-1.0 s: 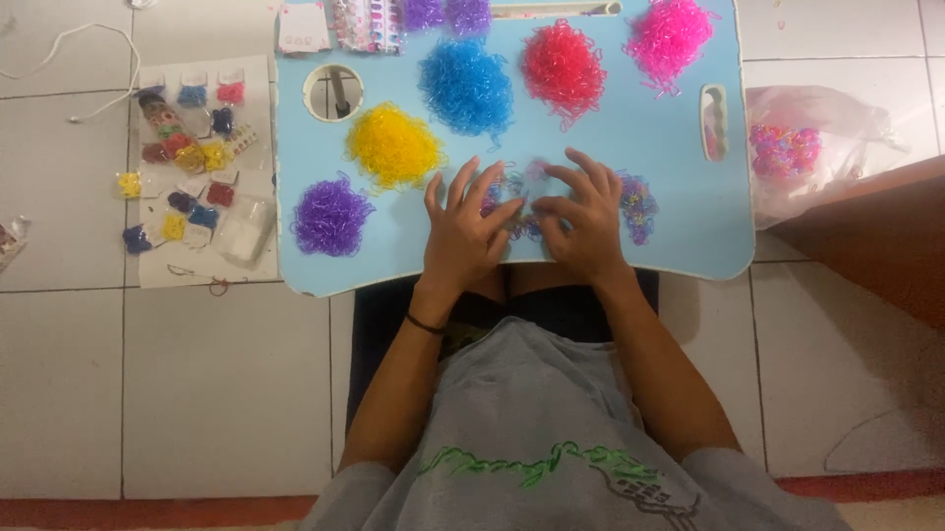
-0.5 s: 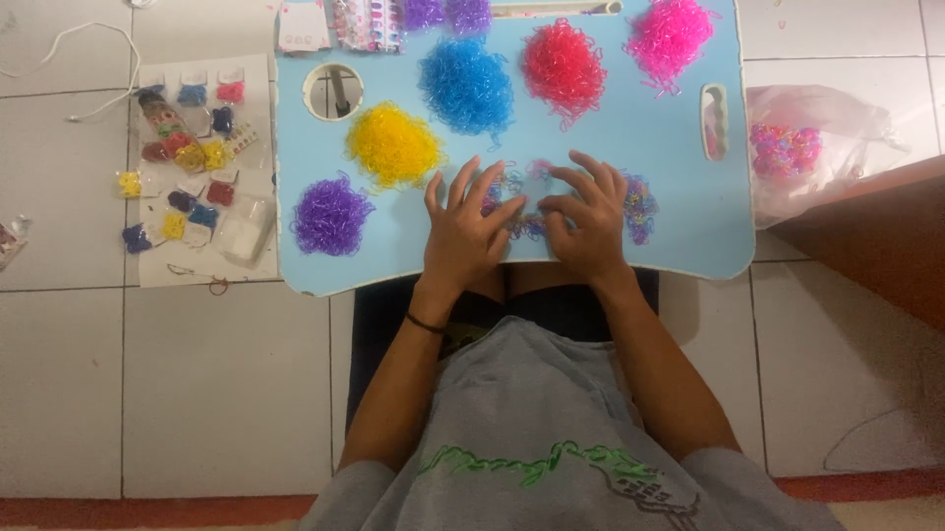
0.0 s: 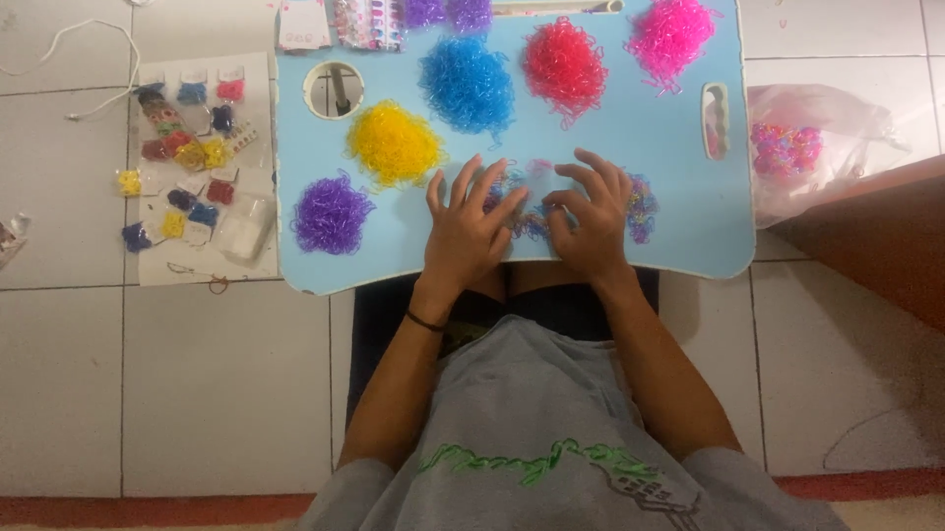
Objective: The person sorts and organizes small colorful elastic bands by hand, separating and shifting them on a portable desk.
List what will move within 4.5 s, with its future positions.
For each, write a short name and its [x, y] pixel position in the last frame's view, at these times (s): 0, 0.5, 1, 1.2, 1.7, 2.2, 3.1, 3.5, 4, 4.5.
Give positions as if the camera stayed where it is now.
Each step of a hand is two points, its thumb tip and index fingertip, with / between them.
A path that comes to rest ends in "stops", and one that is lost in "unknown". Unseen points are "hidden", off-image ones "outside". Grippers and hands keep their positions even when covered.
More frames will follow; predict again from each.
left hand: [503, 218]/[526, 193] [501, 214]/[518, 192] [488, 210]/[502, 198] [488, 209]/[503, 194] [495, 213]/[510, 205] [504, 213]/[518, 204] [504, 217]/[527, 194] [498, 214]/[518, 189] [495, 209]/[511, 184] [484, 203]/[496, 180]
right hand: [556, 199]/[546, 201] [558, 193]/[542, 180] [540, 201]/[527, 188] [540, 200]/[527, 185] [532, 206]/[519, 198] [543, 202]/[530, 200] [545, 200]/[533, 201] [543, 200]/[530, 192] [527, 207]/[519, 171] [537, 206]/[526, 184]

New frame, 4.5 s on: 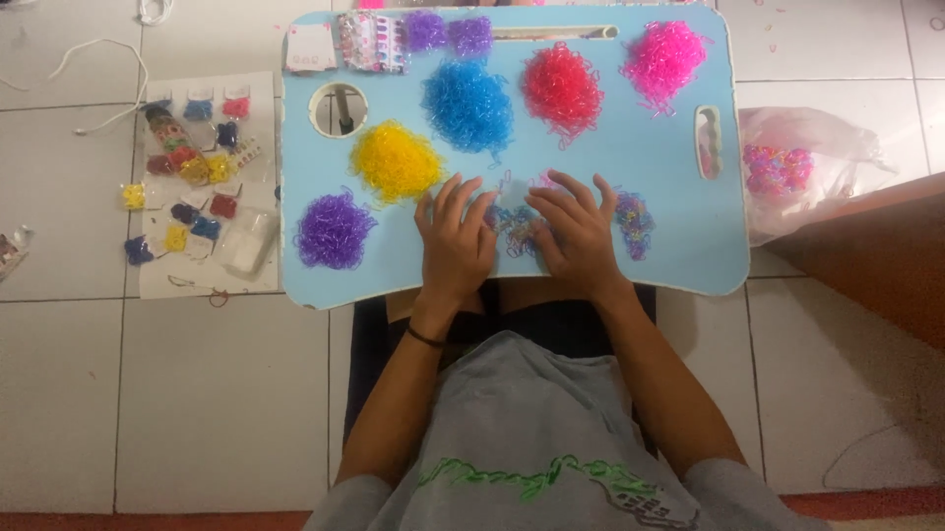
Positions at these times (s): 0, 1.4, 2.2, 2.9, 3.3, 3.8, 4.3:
left hand: [483, 220]/[495, 198] [486, 227]/[503, 212] [493, 230]/[512, 215] [478, 226]/[495, 217] stops
right hand: [535, 224]/[524, 202] [519, 234]/[515, 218] [526, 229]/[527, 227] [515, 241]/[513, 227] [511, 241]/[505, 217] [511, 237]/[506, 212] [519, 230]/[518, 201]

